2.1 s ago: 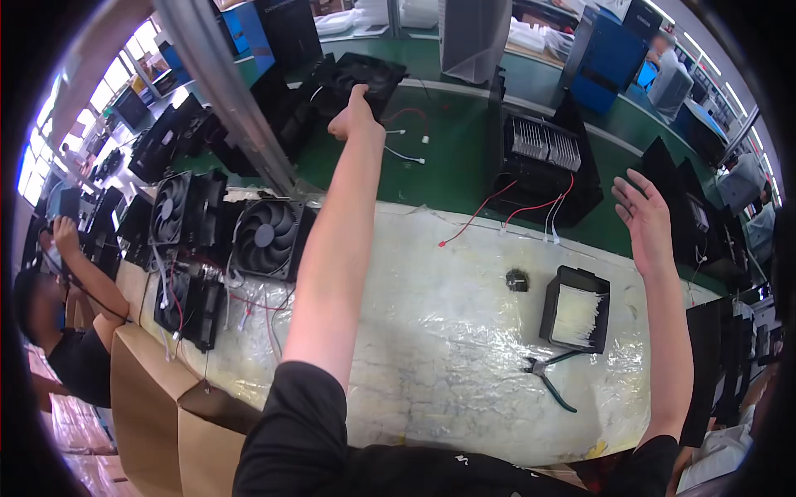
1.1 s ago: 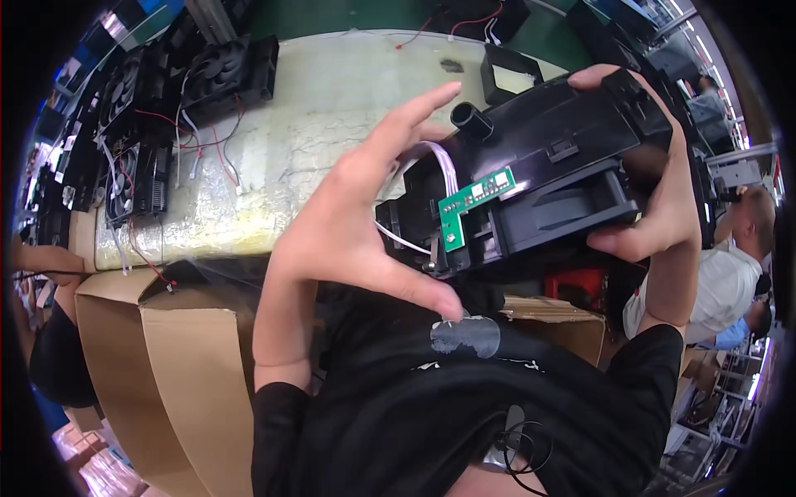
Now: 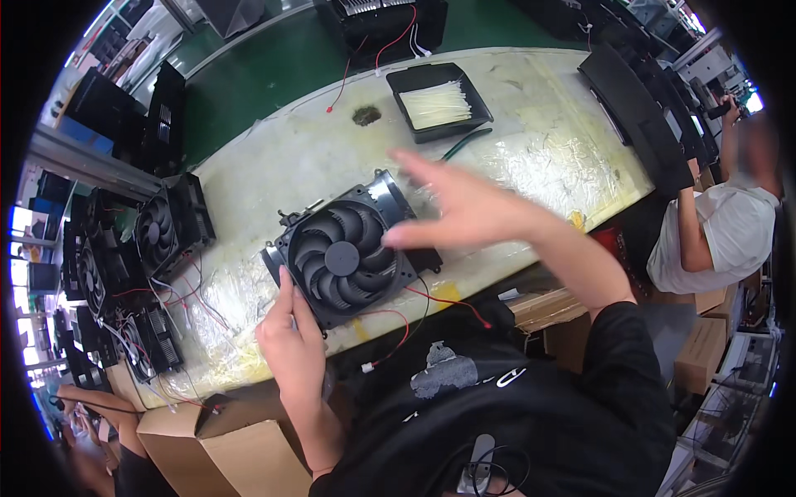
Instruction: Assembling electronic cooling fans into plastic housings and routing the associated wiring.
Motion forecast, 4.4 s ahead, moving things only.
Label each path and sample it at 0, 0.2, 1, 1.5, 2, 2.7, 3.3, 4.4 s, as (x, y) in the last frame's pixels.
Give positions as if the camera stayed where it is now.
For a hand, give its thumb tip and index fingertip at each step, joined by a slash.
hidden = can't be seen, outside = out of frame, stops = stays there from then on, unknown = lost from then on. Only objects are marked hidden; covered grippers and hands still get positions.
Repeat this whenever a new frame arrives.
white zip tie: hidden hidden (412, 91) (429, 72) (422, 75) (287, 272) (289, 272) (311, 287)
left hand: (293, 297)/(284, 270) (295, 290)/(288, 266) (293, 296)/(291, 270) (292, 297)/(291, 274) (299, 307)/(298, 285) (299, 301)/(303, 280) (300, 300)/(305, 279) (314, 309)/(312, 297)
right hand: (397, 222)/(395, 161) (430, 94)/(424, 85) (420, 88)/(420, 86) (432, 70)/(425, 60) (436, 39)/(424, 26) (264, 231)/(258, 224) (276, 237)/(261, 227) (310, 264)/(298, 261)

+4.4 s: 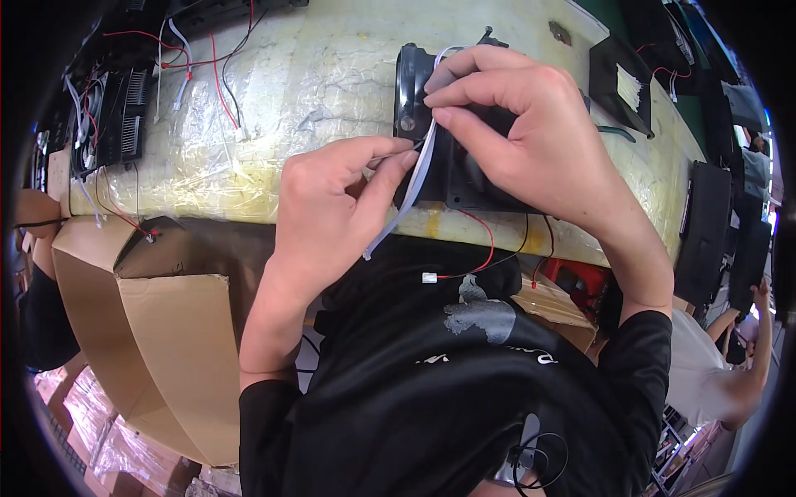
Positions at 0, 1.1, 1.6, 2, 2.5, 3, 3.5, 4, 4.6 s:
black cooling fan assembly with heatsink: (479, 137) (473, 137) (476, 135) (486, 138) (487, 140) (486, 143) (482, 115) (521, 140) (499, 139)
white zip tie: (423, 137) (430, 121) (431, 120) (435, 114) (438, 118) (439, 124) (442, 146) (445, 125) (407, 125)
left hand: (396, 165)/(402, 148) (439, 136)/(417, 102) (443, 132)/(412, 106) (445, 131)/(416, 99) (442, 130)/(409, 108) (446, 134)/(416, 103) (437, 159)/(439, 148) (414, 137)/(416, 127) (409, 136)/(406, 127)
right hand: (457, 112)/(441, 97) (467, 110)/(442, 100) (467, 113)/(442, 103) (464, 109)/(455, 95) (465, 113)/(461, 102) (467, 114)/(457, 101) (471, 148)/(472, 134) (465, 350)/(461, 353) (433, 132)/(431, 124)

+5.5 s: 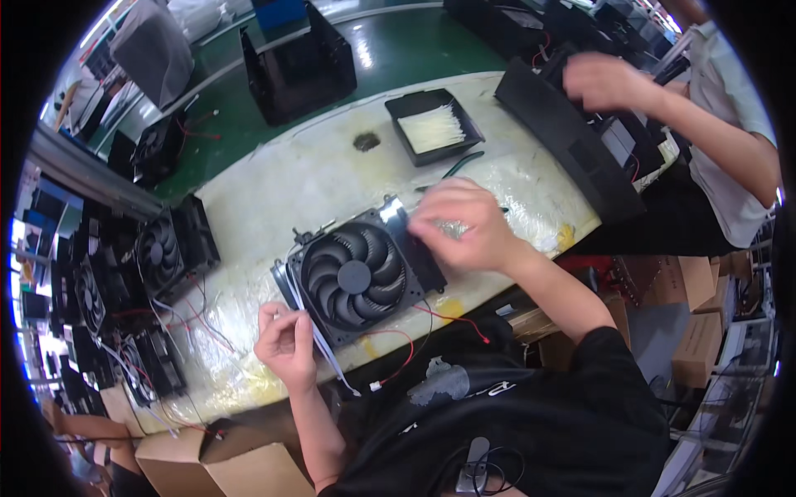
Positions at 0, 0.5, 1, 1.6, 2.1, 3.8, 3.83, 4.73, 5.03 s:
black cooling fan assembly with heatsink: (356, 276) (356, 276) (356, 276) (356, 276) (356, 276) (582, 270) (594, 280) (432, 338) (424, 312)
black U-shaped plastic housing: (298, 72) (298, 72) hidden hidden hidden (307, 149) (316, 175) (338, 248) (340, 245)
green-handled cutting pliers: (463, 168) (443, 201) (350, 274) (337, 293) (493, 205) (477, 241) stops
left hand: (304, 319)/(303, 316) (292, 322)/(292, 325) (290, 310)/(291, 308) (297, 307)/(297, 307) (287, 397)/(292, 398) (212, 220)/(207, 185) (232, 251)/(215, 213) (300, 321)/(298, 289) (287, 340)/(310, 308)
right hand: (421, 237)/(419, 222) (451, 215)/(454, 188) (405, 253)/(327, 245) (375, 275)/(335, 269) (490, 220)/(484, 191) (650, 278)/(596, 210) (649, 288)/(597, 218) (516, 333)/(472, 325) (496, 316)/(454, 292)

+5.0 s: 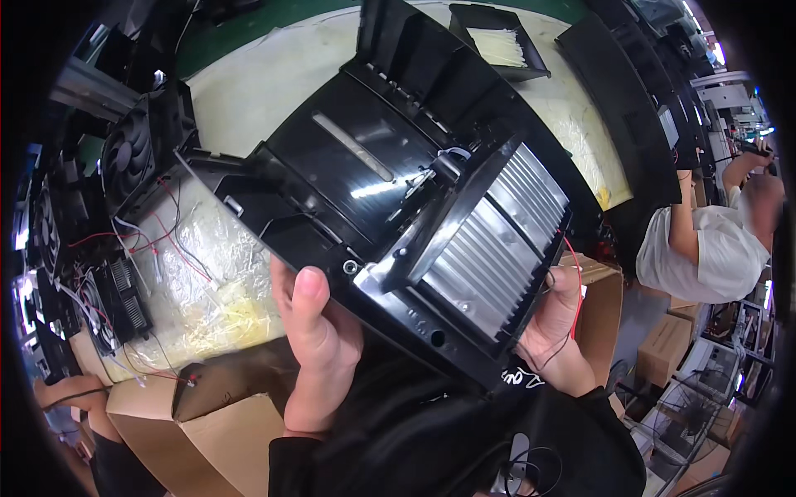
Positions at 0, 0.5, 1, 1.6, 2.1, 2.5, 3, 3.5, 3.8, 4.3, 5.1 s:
black cooling fan assembly with heatsink: (479, 248) (474, 251) (444, 214) (560, 141) outside outside outside outside hidden hidden hidden
black cooling fan assembly with heatsink: hidden hidden hidden outside outside outside outside hidden (610, 54) (502, 244) (354, 231)
black U-shaped plastic housing: (367, 149) (353, 162) (382, 186) (490, 68) outside outside outside outside outside hidden hidden
left hand: (290, 269)/(319, 225) (326, 266)/(296, 210) (251, 225)/(300, 189) (297, 303)/(308, 201) outside outside outside unknown
right hand: (555, 268)/(509, 230) (539, 272)/(492, 225) (541, 321)/(504, 290) (638, 112)/(572, 77) outside outside outside unknown

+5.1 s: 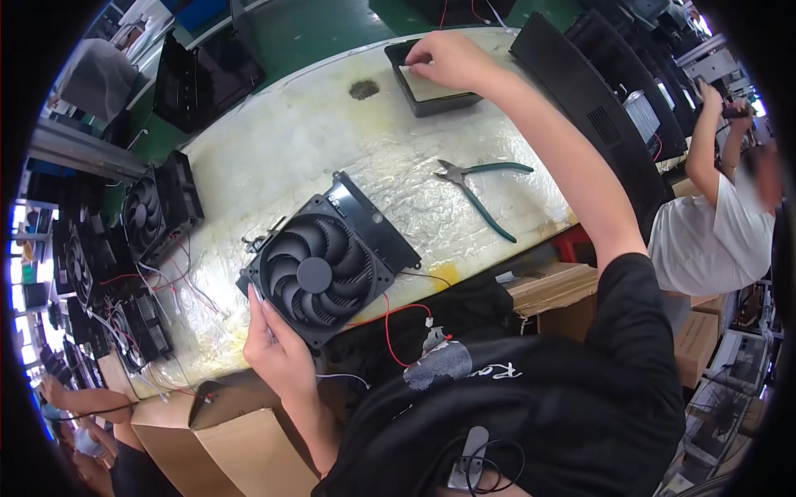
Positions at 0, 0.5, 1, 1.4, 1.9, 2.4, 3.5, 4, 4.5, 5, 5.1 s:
black cooling fan assembly with heatsink: (321, 270) (324, 274) (330, 266) (334, 269) (329, 271) (307, 288) (313, 281) (311, 282) (313, 288) (318, 284) (319, 283)
white zip tie: (405, 67) (411, 66) (288, 127) (275, 292) (281, 307) (282, 316) (287, 307) stops
left hand: (266, 304)/(252, 282) (267, 310)/(252, 287) (284, 333)/(274, 312) (293, 329)/(283, 305) (295, 342)/(287, 311) (293, 334)/(282, 311) (290, 323)/(284, 309) (288, 317)/(283, 307) unknown
right hand: (413, 65)/(410, 58) (412, 70)/(414, 66) (299, 110)/(277, 103) (236, 255)/(243, 247) (272, 288)/(271, 284) (273, 313)/(280, 296) (287, 288)/(284, 285) (286, 289)/(282, 284) (281, 304)/(283, 293) stops

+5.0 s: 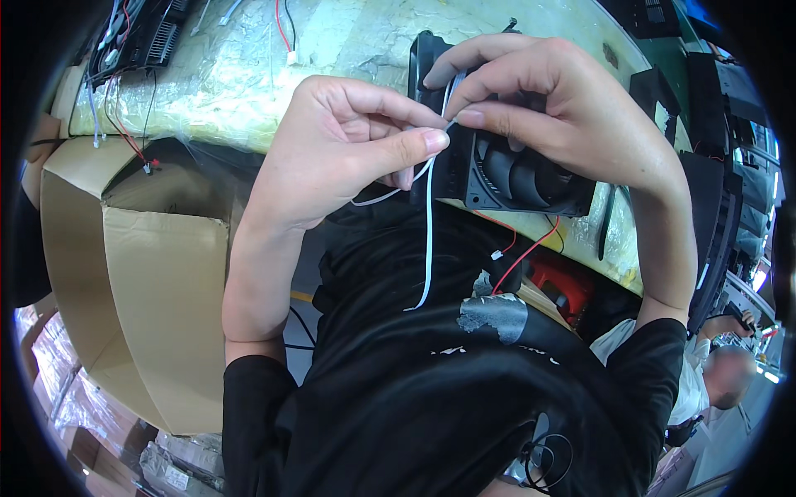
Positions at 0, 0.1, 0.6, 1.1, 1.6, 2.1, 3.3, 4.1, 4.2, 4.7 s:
black cooling fan assembly with heatsink: (502, 139) (504, 139) (503, 138) (501, 139) (501, 139) (503, 137) (515, 128) stops
white zip tie: (449, 124) (451, 124) (453, 122) (453, 122) (455, 123) (457, 124) (449, 156) (453, 167) (456, 168) (460, 159)
left hand: (441, 138)/(440, 126) (441, 136)/(440, 125) (446, 132)/(442, 123) (445, 132)/(442, 123) (448, 135)/(436, 107) (446, 136)/(426, 99) (436, 162)/(442, 147) (433, 174)/(438, 163) (435, 172)/(437, 163) (428, 155)/(434, 150)
right hand: (473, 118)/(461, 115) (472, 117)/(462, 113) (471, 119)/(458, 113) (473, 117)/(458, 113) (474, 119)/(467, 116) (473, 120)/(469, 126) (477, 169)/(481, 155) (478, 170)/(481, 159) (480, 166)/(482, 157) (491, 169)/(503, 164)

